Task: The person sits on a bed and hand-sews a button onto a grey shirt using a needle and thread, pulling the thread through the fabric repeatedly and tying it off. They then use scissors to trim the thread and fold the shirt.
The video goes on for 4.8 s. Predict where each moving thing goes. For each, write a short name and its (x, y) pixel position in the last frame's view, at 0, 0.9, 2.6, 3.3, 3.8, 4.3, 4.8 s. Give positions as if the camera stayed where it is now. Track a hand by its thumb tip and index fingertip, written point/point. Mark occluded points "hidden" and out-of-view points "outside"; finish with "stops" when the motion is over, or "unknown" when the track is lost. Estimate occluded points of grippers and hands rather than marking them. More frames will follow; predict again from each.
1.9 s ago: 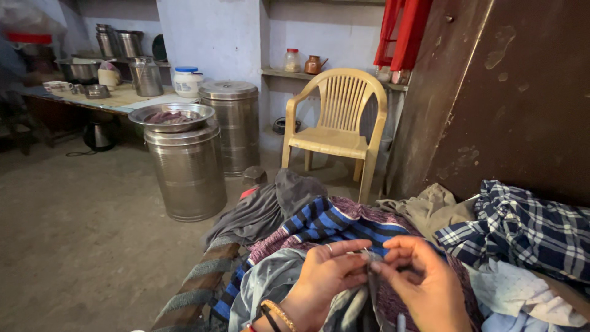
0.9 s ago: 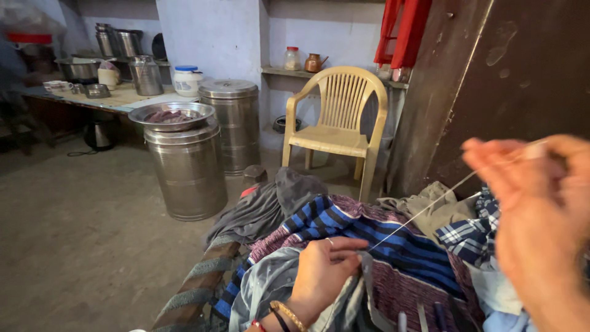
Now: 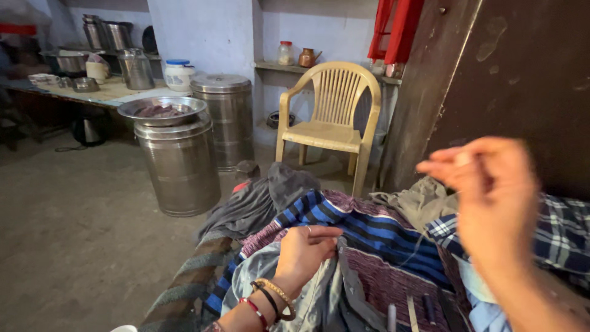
grey shirt: (309, 290) (309, 297) (305, 292) (289, 283) (317, 315) outside outside
sewing needle with white thread: (433, 180) (360, 244) hidden (457, 162) (365, 252) hidden hidden
brass-handled scissors: (448, 325) (448, 325) (448, 325) (448, 325) (448, 325) (448, 325) outside
left hand: (332, 241)/(340, 234) (346, 247)/(356, 242) (297, 255)/(301, 251) (339, 308)/(339, 302) (334, 256)/(333, 260) (314, 248)/(318, 252) (302, 237)/(306, 241)
right hand: (464, 156)/(463, 152) (369, 247)/(365, 239) unknown

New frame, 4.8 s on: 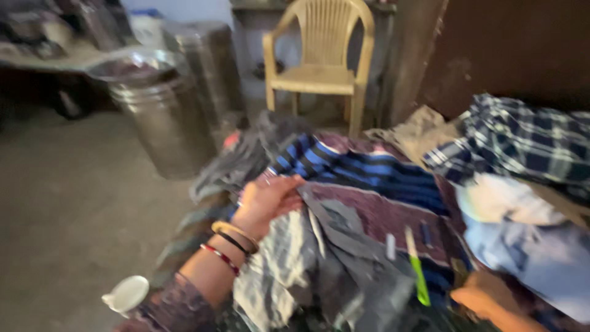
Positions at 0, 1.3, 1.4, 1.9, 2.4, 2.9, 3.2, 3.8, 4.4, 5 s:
grey shirt: (318, 267) (293, 242) (293, 241) (291, 238) (288, 242) (311, 262) stops
sewing needle with white thread: hidden hidden hidden hidden hidden hidden hidden (315, 199) (286, 199) (238, 276)
brass-handled scissors: (463, 290) (303, 208) (307, 203) (324, 196) (328, 197) (417, 208) (443, 243) hidden hidden (406, 282)
left hand: (294, 179)/(299, 183) (278, 167)/(287, 170) (277, 167)/(287, 171) (284, 172)/(294, 176) (284, 169)/(294, 174) (292, 162)/(302, 165) (304, 174)/(313, 176) (306, 185)/(317, 189) (281, 194)/(289, 205) (231, 283)/(239, 280)
right hand: (454, 296)/(465, 301) (367, 239)/(392, 228) (367, 236)/(392, 226) (365, 233)/(384, 216) (363, 229)/(386, 215) (422, 232)/(448, 234) (442, 256)/(463, 249) (310, 209)/(307, 181) (288, 204)/(291, 195) (238, 266)/(243, 262)

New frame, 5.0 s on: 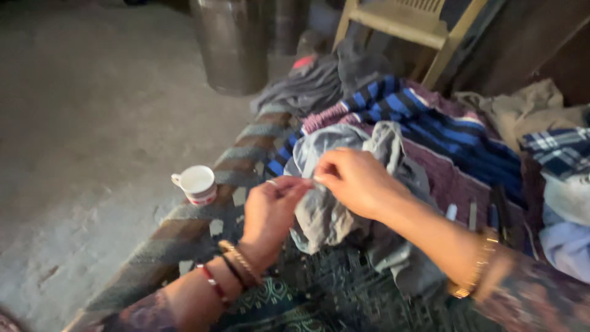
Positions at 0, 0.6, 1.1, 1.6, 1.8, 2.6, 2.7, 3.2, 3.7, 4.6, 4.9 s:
sewing needle with white thread: (313, 183) (189, 222) (157, 203) (151, 196) (150, 192) (346, 186) (372, 181) (420, 165) (446, 168) (447, 155) (448, 147)
left hand: (305, 186)/(310, 187) (179, 220)/(184, 223) (148, 205)/(154, 208) (143, 199)/(149, 202) (142, 197)/(148, 200) (335, 187)/(337, 188) (361, 183)/(359, 185) (414, 166)/(405, 171) (445, 168)/(434, 167) (444, 156)/(434, 152) (443, 150)/(435, 145)
right hand: (317, 173)/(320, 172) (198, 170)/(199, 170) (203, 180)/(205, 173) (203, 170)/(204, 165) (204, 164)/(204, 162) (412, 192)/(406, 172) (437, 195)/(434, 175) (465, 188)/(463, 168) (449, 181)/(454, 162) (464, 173)/(463, 158) (481, 172)/(475, 158)

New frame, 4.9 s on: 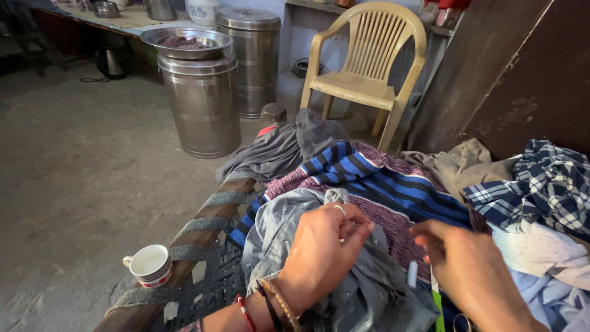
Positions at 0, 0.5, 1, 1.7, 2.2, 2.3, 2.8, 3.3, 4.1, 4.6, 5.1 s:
sewing needle with white thread: (375, 224) (381, 227) (381, 226) (380, 226) (388, 231) (392, 237) (384, 238) (385, 232) (385, 227) (375, 214) (410, 197)
left hand: (370, 228)/(365, 223) (373, 231)/(371, 225) (374, 231)/(371, 226) (374, 229)/(371, 222) (379, 243)/(383, 232) (382, 248)/(389, 233) (379, 237)/(377, 231) (381, 231)/(377, 227) (377, 223)/(374, 219) (366, 214)/(364, 210) (330, 193)/(320, 217)
right hand: (416, 241)/(410, 226) (420, 234)/(409, 228) (406, 237)/(416, 227) (399, 243)/(391, 232) (404, 227)/(390, 226) (399, 232)/(391, 227) (389, 241)/(395, 230) (391, 239)/(400, 235) (395, 237)/(401, 230) (391, 240)/(386, 217) (513, 198)/(516, 184)

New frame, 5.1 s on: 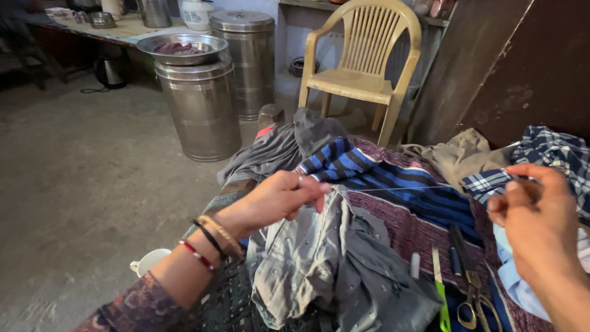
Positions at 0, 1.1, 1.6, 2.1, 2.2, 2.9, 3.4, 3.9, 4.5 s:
grey shirt: (332, 263) (332, 263) (332, 263) (332, 263) (332, 263) (341, 256) (337, 253) (338, 257) (345, 255)
sewing needle with white thread: (406, 188) (405, 194) (361, 220) (399, 184) (450, 183) (366, 226) hidden hidden hidden
left hand: (327, 188)/(318, 212) (301, 187)/(314, 194) (360, 214)/(363, 223) (351, 211)/(361, 216) (339, 205)/(343, 208) (345, 196)/(344, 187) (348, 207)/(347, 201) (338, 244)/(347, 230) (328, 230)/(340, 217)
right hand: (508, 184)/(511, 171) (496, 204)/(496, 191) (377, 236)/(369, 219) (419, 182)/(416, 176) (477, 150)/(480, 150) (369, 225)/(371, 226) (384, 212)/(380, 215) (431, 197)/(418, 199) (447, 194)/(434, 199)

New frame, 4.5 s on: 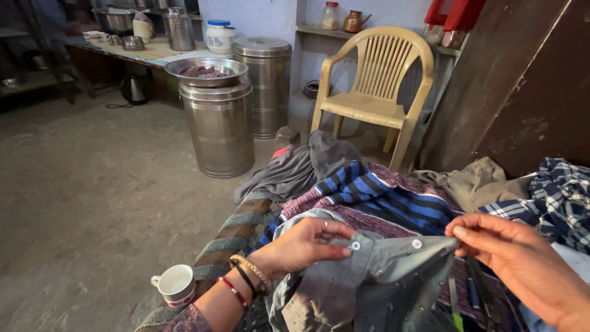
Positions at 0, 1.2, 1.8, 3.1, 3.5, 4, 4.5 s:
left hand: (346, 255)/(357, 242) (381, 255)/(385, 249) (387, 261)/(393, 258) (388, 252)/(392, 251) (390, 252)/(394, 250) (384, 257)/(394, 248) (379, 251)/(379, 238)
right hand: (465, 224)/(452, 228) (405, 244)/(395, 240) (418, 267)/(403, 261) (421, 265)/(406, 258) (418, 266)/(402, 257) (418, 267)/(407, 257) (416, 259)/(405, 246)

